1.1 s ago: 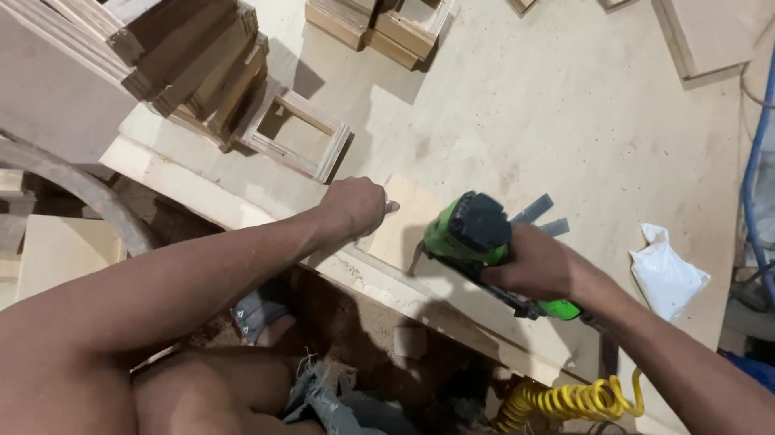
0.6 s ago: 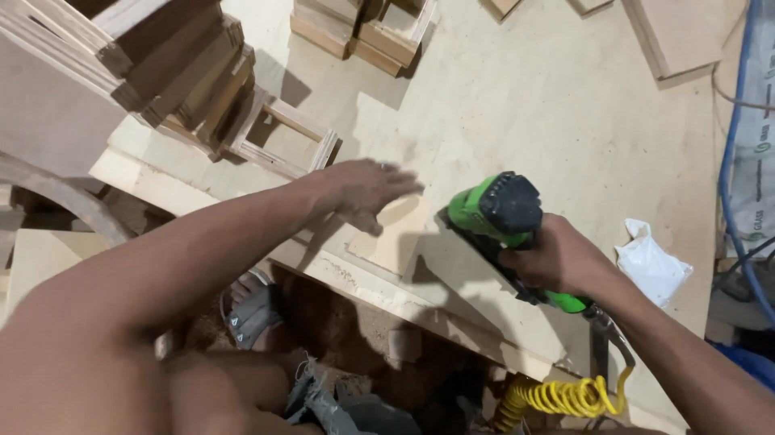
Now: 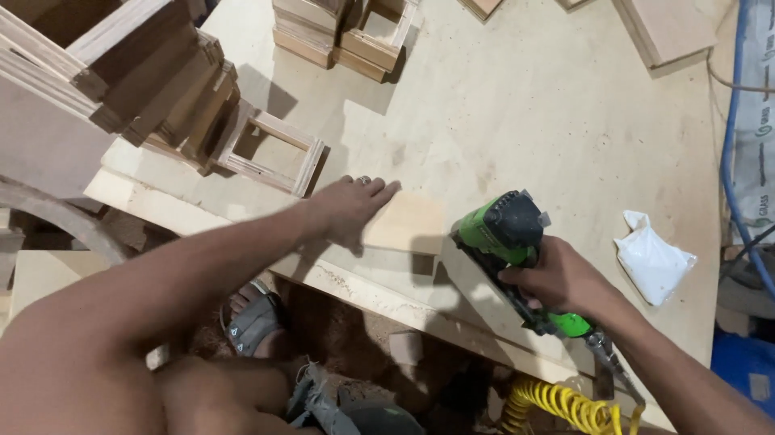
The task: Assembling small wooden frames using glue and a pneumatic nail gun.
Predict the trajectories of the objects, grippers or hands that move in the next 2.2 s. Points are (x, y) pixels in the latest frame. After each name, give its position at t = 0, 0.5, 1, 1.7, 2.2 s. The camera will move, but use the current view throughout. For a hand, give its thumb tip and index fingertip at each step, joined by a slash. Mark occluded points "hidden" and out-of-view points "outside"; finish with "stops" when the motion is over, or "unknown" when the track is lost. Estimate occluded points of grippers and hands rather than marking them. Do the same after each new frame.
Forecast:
green and black pneumatic nail gun: (505, 242) (483, 246) (480, 237) (486, 224) (499, 213)
small wooden frame with plywood top: (406, 222) (414, 220) (421, 220) stops
left hand: (363, 262)/(397, 183) (403, 236)/(387, 199) (399, 224)/(389, 210) (398, 224)/(389, 202) (400, 225)/(391, 202)
right hand: (497, 280)/(522, 296) (489, 279)/(504, 285) (472, 267)/(484, 257) (478, 253)/(494, 244) (488, 240)/(506, 236)

